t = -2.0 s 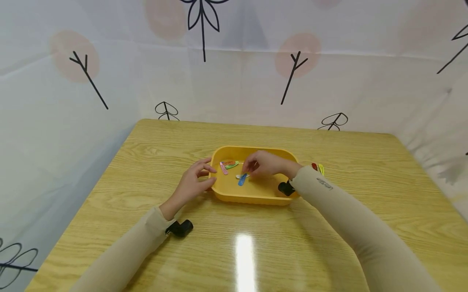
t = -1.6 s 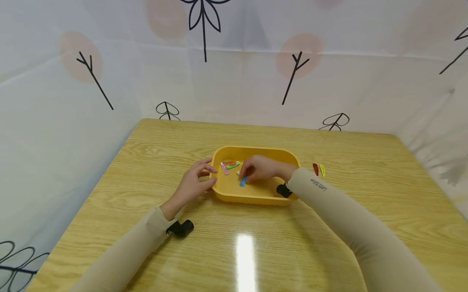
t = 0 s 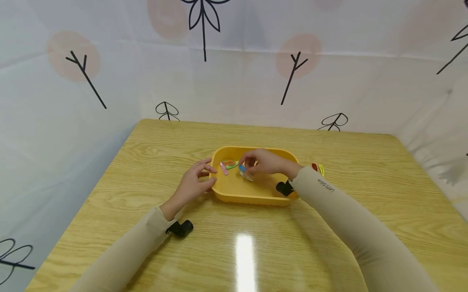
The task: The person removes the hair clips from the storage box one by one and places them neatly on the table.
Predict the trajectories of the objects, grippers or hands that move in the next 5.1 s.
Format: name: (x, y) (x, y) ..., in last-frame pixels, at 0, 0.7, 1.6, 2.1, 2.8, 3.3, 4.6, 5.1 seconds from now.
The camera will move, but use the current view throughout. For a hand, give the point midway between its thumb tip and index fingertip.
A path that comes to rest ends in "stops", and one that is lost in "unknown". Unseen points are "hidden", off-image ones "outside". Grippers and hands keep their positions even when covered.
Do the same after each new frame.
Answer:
blue hair clip: (242, 169) (245, 158) (264, 152) (279, 149) (294, 154) (309, 157) (329, 167) (330, 170)
right hand: (250, 170) (252, 159) (270, 152) (284, 148) (299, 151) (315, 154) (336, 163) (337, 166)

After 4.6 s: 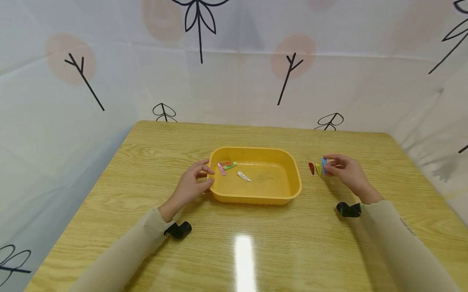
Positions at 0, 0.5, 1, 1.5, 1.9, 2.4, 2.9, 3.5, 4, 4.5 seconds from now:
right hand: (332, 162) (333, 165) (332, 167) (332, 167) (333, 167) (336, 162) (328, 156) (319, 151) (307, 149) (289, 148)

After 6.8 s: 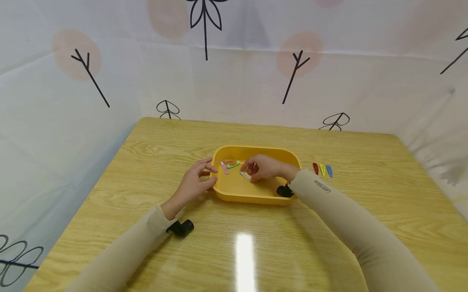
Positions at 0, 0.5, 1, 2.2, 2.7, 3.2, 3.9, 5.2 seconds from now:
white hair clip: (246, 174) (245, 176) (245, 177) (248, 154) (260, 148) (277, 151) (299, 156) (333, 162)
right hand: (253, 177) (252, 177) (252, 178) (255, 155) (267, 147) (283, 151) (305, 154) (340, 160)

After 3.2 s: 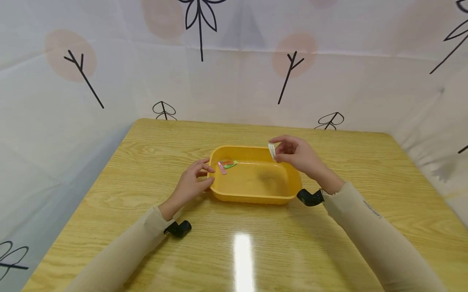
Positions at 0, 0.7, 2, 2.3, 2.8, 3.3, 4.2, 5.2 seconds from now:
white hair clip: (272, 151) (294, 155) (327, 160) (332, 163) (334, 169) stops
right hand: (278, 150) (300, 154) (334, 159) (339, 162) (342, 167) (340, 169) (340, 171) (343, 167)

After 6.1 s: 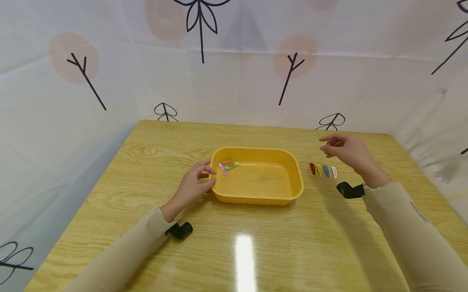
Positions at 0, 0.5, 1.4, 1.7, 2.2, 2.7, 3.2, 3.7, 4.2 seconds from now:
pink hair clip: (223, 170) (223, 170) (223, 170) (223, 170) (223, 170) (223, 170) (224, 174) (227, 177) (227, 184)
right hand: (328, 145) (306, 139) (269, 146) (258, 151) (245, 162) (235, 173) (234, 176) (234, 179) (232, 186)

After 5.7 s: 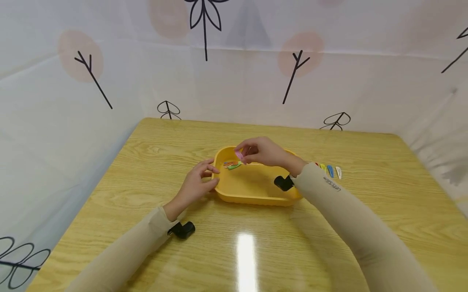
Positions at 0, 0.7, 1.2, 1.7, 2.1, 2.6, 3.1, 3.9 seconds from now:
pink hair clip: (240, 157) (260, 151) (278, 152) (293, 155) (306, 159) (322, 162) (336, 165) (349, 170)
right hand: (245, 156) (266, 150) (282, 153) (298, 156) (311, 160) (328, 162) (342, 163) (355, 168)

